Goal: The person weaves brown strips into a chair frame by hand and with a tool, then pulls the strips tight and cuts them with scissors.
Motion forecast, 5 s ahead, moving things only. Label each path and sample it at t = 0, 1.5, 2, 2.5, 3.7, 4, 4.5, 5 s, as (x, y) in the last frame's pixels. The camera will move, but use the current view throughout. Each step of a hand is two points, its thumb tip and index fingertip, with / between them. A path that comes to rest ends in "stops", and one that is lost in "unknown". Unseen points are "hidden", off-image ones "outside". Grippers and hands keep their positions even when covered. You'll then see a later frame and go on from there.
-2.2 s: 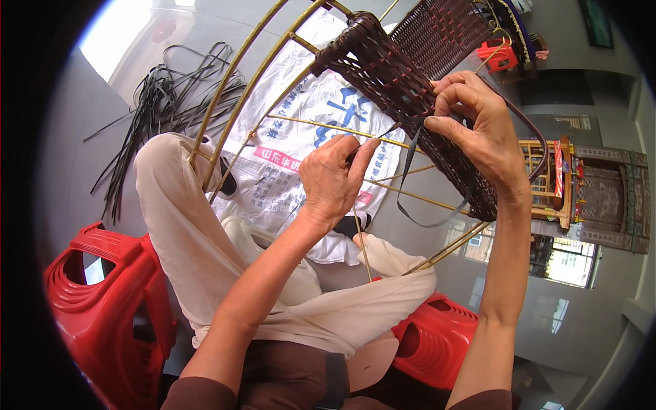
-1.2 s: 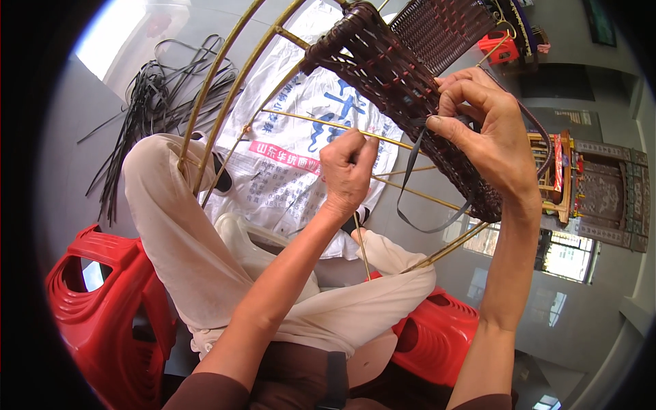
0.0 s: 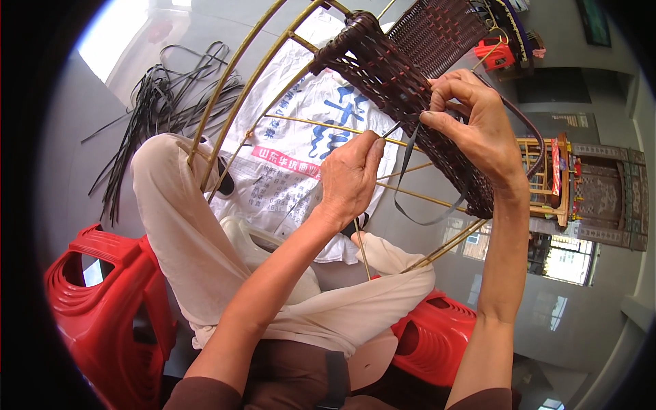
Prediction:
left hand: (378, 145)/(372, 152) (396, 134)/(383, 140) (386, 126)/(368, 136) (393, 129)/(379, 137) (383, 127)/(371, 134) (384, 128)/(371, 138) (381, 128)/(370, 136) (379, 127)/(363, 135)
right hand: (426, 118)/(436, 111) (427, 118)/(437, 110) (427, 114)/(439, 106) (432, 116)/(444, 109) (426, 109)/(437, 101) (424, 107)/(436, 98) (420, 103)/(435, 96) (417, 104)/(431, 93)

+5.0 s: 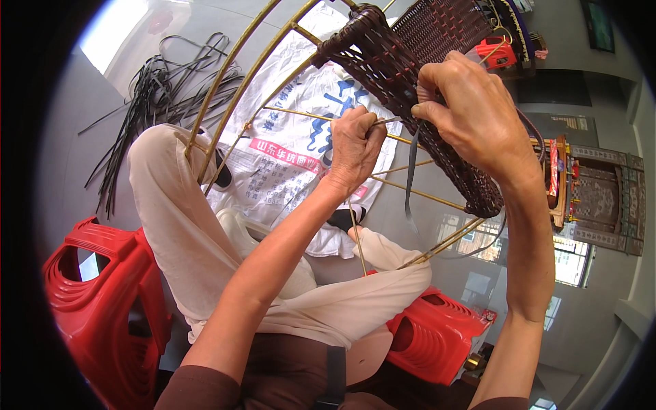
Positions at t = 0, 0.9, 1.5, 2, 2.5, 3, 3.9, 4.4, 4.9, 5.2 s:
brown woven chair with gold metal frame: (404, 82) (402, 78) (401, 79) (417, 80) (412, 94) stops
long brown weaving strip: (408, 190) (408, 181) (400, 167) (379, 142) (338, 133) (352, 141) (365, 134) (349, 143) (306, 164) (444, 133)
thin metal weaving tool with red tip: (382, 122) (340, 136) (331, 108) (291, 198) (275, 241) (277, 131) (327, 140) (305, 170) (210, 138) (142, 117)
left hand: (380, 123)/(364, 130) (360, 125)/(358, 130) (383, 112)/(381, 113) (316, 166)/(312, 177) (264, 258)/(257, 255) (309, 147)/(312, 142) (345, 147)/(349, 144) (321, 163)/(324, 159) (266, 223)/(269, 220) (190, 97)/(200, 83)
right hand: (421, 102)/(436, 91) (420, 110)/(426, 97) (408, 110)/(415, 107) (460, 114)/(464, 92) (342, 166)/(339, 146) (320, 173)/(307, 172) (309, 189)/(306, 178) (288, 207)/(286, 200) (273, 255)/(271, 243) (449, 232)/(465, 225)

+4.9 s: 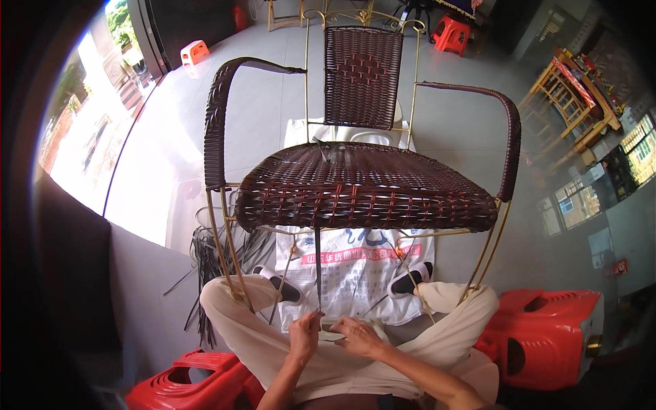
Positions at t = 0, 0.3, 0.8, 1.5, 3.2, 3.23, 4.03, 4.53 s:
brown woven chair with gold metal frame: (361, 168) (361, 168) (361, 158) (365, 194) (378, 215) (379, 213) (386, 216) (375, 214)
long brown weaving strip: (318, 266) (348, 206) stops
thin metal weaving tool with red tip: (256, 284) (206, 290) (186, 248) (164, 165) (108, 226) (106, 227) (105, 260) (105, 274)
left hand: (316, 317)/(319, 314) (213, 265)/(215, 255) (242, 89)/(219, 111) (205, 158)/(194, 178) (152, 174)/(161, 179) (150, 172)/(157, 172) (114, 196)/(118, 183) (138, 209)/(154, 231)
right hand: (337, 338)/(333, 330) (454, 258)/(466, 240) (481, 116)/(488, 120) (522, 175)/(526, 178) (540, 163)/(544, 159) (541, 160)/(546, 157) (548, 152)/(553, 152) (548, 166)/(548, 166)

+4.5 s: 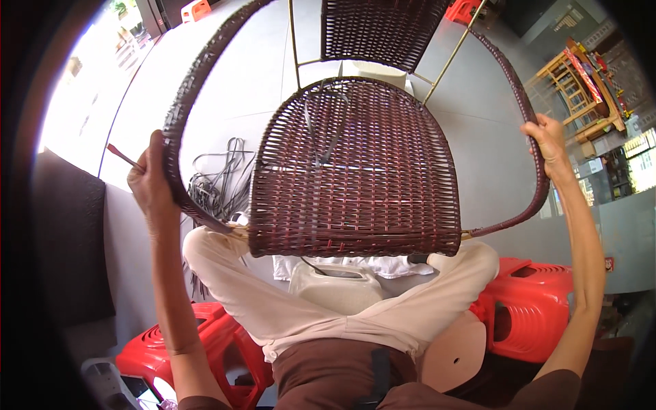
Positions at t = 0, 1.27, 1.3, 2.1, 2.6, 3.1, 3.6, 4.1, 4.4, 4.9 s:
long brown weaving strip: (330, 143) (319, 244) (331, 242) (307, 167) (301, 145) (311, 174) (304, 202) (310, 231) (311, 235) (324, 214)
thin metal weaving tool with red tip: (127, 159) (604, 296) (604, 296) hidden hidden (326, 173) (330, 199) (334, 227) (332, 232) hidden
left hand: (153, 135)/(164, 153) (371, 254)/(390, 255) (384, 255)/(399, 253) (296, 199)/(296, 192) (313, 151)/(307, 155) (287, 140)/(301, 149) (273, 202)/(292, 212) (317, 271)/(322, 265) (324, 283)/(325, 278) (321, 272)/(327, 254)
right hand: (521, 125)/(523, 127) (364, 290)/(382, 259) (372, 288)/(387, 262) (574, 322)/(578, 326) (516, 238)/(515, 235) (330, 172)/(329, 172) (337, 228)/(335, 227) (333, 218)/(328, 221) (325, 196)/(325, 208) (328, 197)/(322, 192)

